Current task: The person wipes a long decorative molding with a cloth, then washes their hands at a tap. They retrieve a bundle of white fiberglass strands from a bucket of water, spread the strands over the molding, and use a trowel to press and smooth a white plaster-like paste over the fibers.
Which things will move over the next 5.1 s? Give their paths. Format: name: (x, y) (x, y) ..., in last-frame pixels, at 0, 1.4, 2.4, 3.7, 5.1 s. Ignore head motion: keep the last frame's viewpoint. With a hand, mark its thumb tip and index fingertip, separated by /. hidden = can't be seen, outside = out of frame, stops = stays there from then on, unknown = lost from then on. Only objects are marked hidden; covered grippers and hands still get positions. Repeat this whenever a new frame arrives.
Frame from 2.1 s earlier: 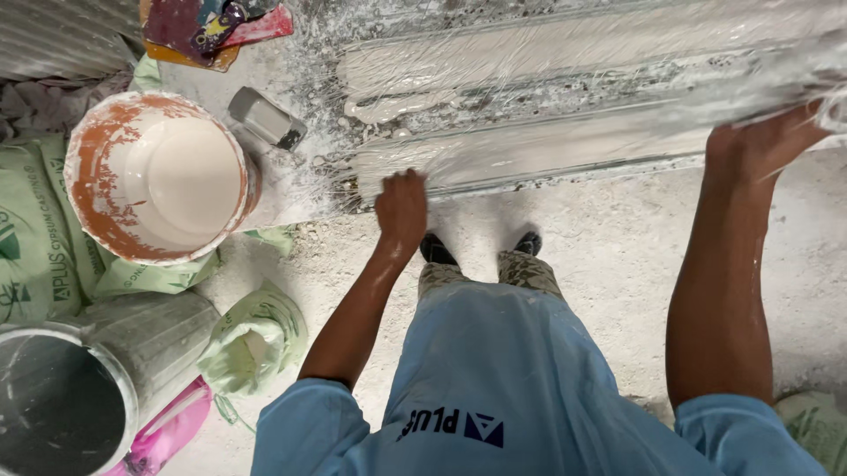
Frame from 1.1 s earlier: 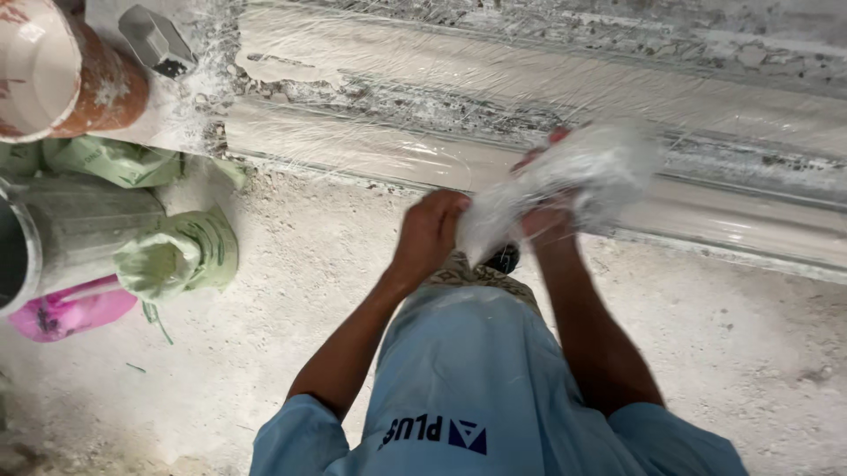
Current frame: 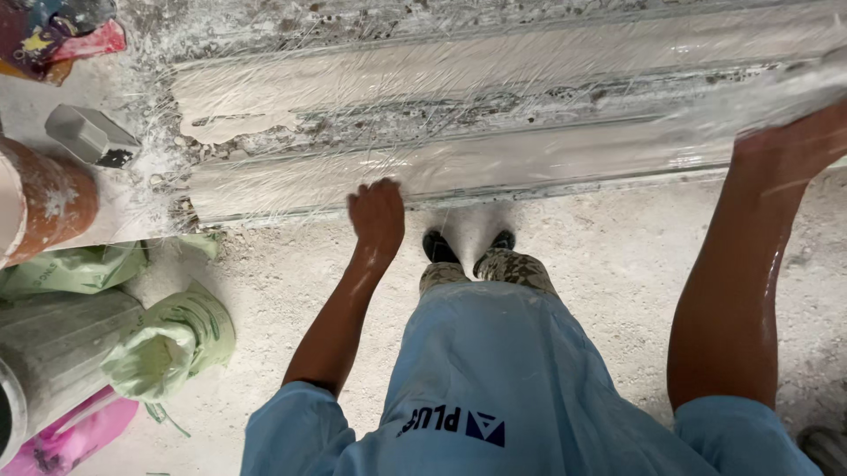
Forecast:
bundle of white fiberglass strands: (787, 95) (796, 46) (789, 70) (674, 131) outside
left hand: (399, 182)/(393, 178) (422, 173)/(415, 161) (353, 216)/(346, 217) (578, 196)/(576, 181) (729, 179)/(706, 154)
right hand: (829, 63)/(830, 25) outside (813, 56)/(773, 44) (685, 128)/(650, 107) outside

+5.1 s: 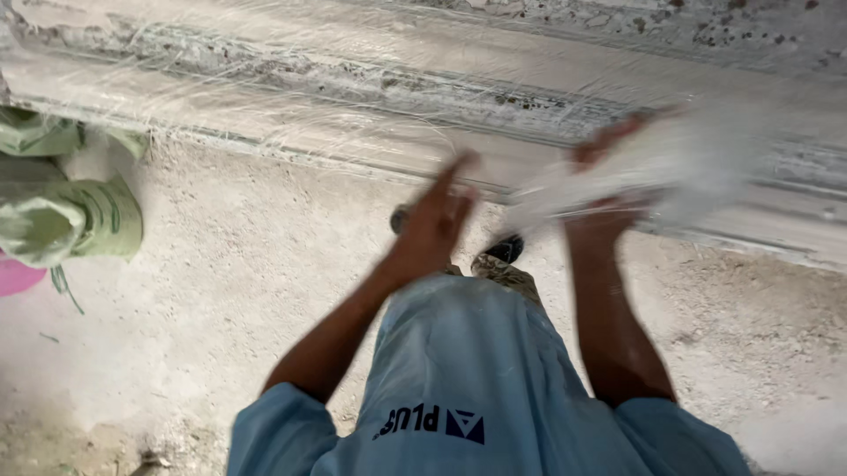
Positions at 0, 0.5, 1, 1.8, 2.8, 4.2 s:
bundle of white fiberglass strands: (655, 165) (771, 168) (845, 193) outside outside outside
left hand: (453, 193)/(448, 164) (403, 156)/(390, 140) (451, 173)/(451, 160) (512, 173)/(511, 174) (586, 199)/(575, 180) (736, 222)/(707, 197)
right hand: (692, 165)/(653, 127) (833, 166)/(794, 137) outside outside outside outside

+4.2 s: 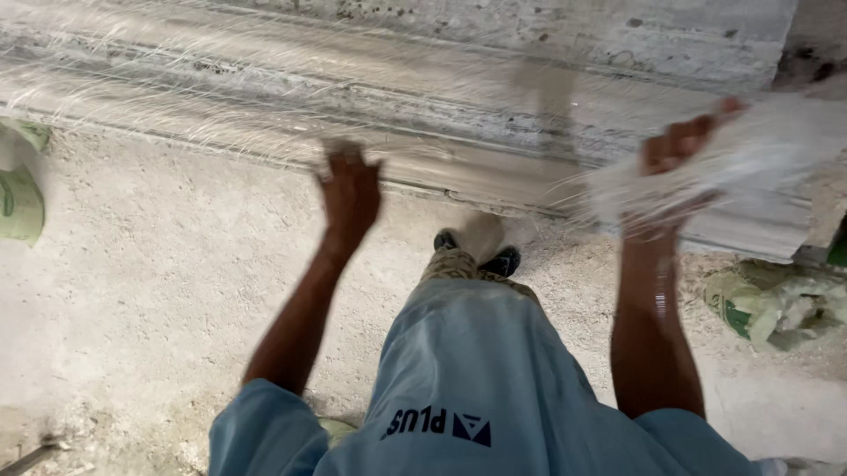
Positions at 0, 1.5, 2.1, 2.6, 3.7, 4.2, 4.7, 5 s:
bundle of white fiberglass strands: (715, 165) (729, 232) outside outside outside outside outside outside
left hand: (388, 168)/(369, 148) (513, 212)/(499, 180) (524, 187)/(505, 183) (607, 210)/(600, 214) (616, 204)/(598, 211) (751, 261)/(746, 256) (770, 225)/(755, 195) (798, 253)/(795, 253)
right hand: (714, 166)/(711, 126) (782, 201)/(761, 174) outside outside outside outside outside outside

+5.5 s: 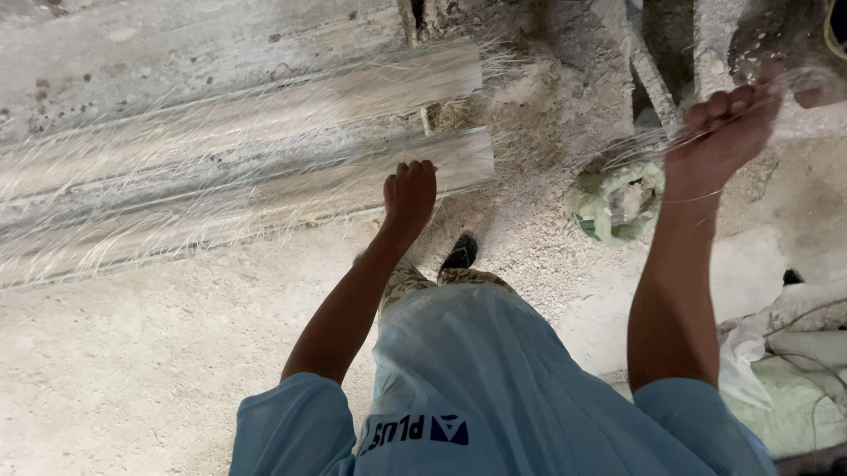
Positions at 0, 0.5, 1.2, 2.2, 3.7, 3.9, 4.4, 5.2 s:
bundle of white fiberglass strands: (688, 136) (592, 122) hidden hidden hidden hidden hidden hidden
left hand: (432, 171)/(420, 169) (477, 165)/(480, 158) (487, 190)/(470, 149) (185, 242)/(150, 230) (174, 279)/(147, 279) (172, 294)/(147, 295) (156, 323)/(142, 323) outside
right hand: (786, 83)/(770, 57) (658, 73)/(639, 63) (482, 140)/(467, 149) (2, 125)/(49, 134) (240, 153)/(251, 144) (154, 170)/(171, 157) (80, 210)/(96, 200) outside

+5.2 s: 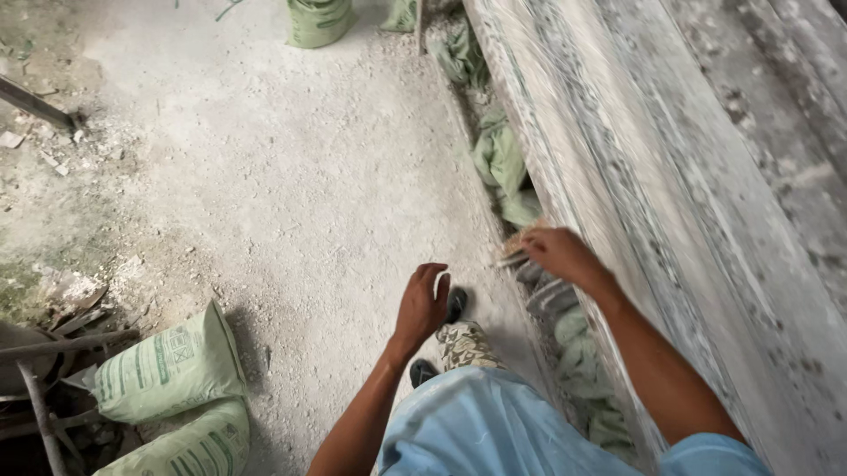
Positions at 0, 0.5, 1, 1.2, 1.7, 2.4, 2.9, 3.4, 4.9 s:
left hand: (446, 279)/(444, 269) (399, 130)/(397, 144) (379, 4)/(387, 22) outside/(399, 6) outside outside outside outside outside
right hand: (525, 246)/(529, 244) (430, 126)/(426, 126) (452, 64)/(451, 69) (424, 51)/(427, 53) (433, 8)/(436, 9) (517, 13)/(518, 19) (522, 16)/(524, 25) outside (525, 7)/(525, 15)

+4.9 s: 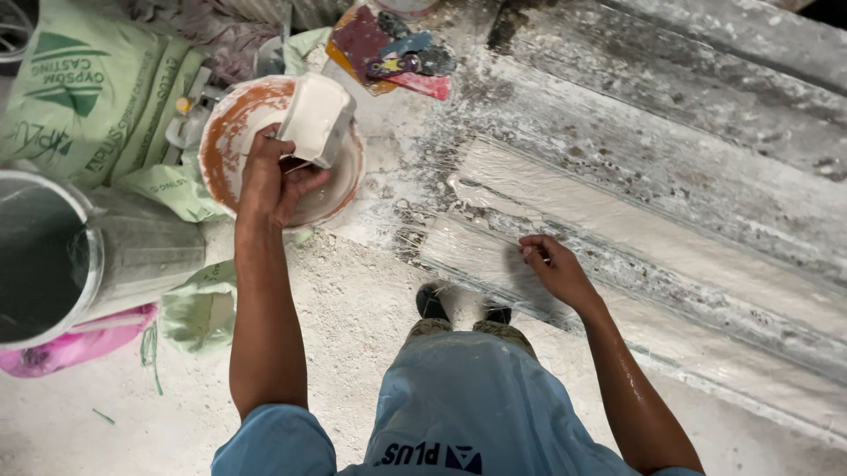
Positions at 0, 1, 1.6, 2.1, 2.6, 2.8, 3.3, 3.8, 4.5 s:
gray scoop with black handle: (315, 122) (477, 153) (484, 160) (570, 189) (707, 244) (787, 276) outside outside outside
left hand: (290, 145)/(289, 125) (453, 149)/(453, 140) (465, 155)/(463, 143) (553, 180)/(549, 164) (689, 228)/(684, 209) (759, 260)/(758, 240) outside outside outside
right hand: (527, 250)/(522, 243) (591, 301)/(584, 293) (585, 315)/(579, 307) (633, 353)/(627, 343) (772, 432)/(765, 418) outside outside outside outside

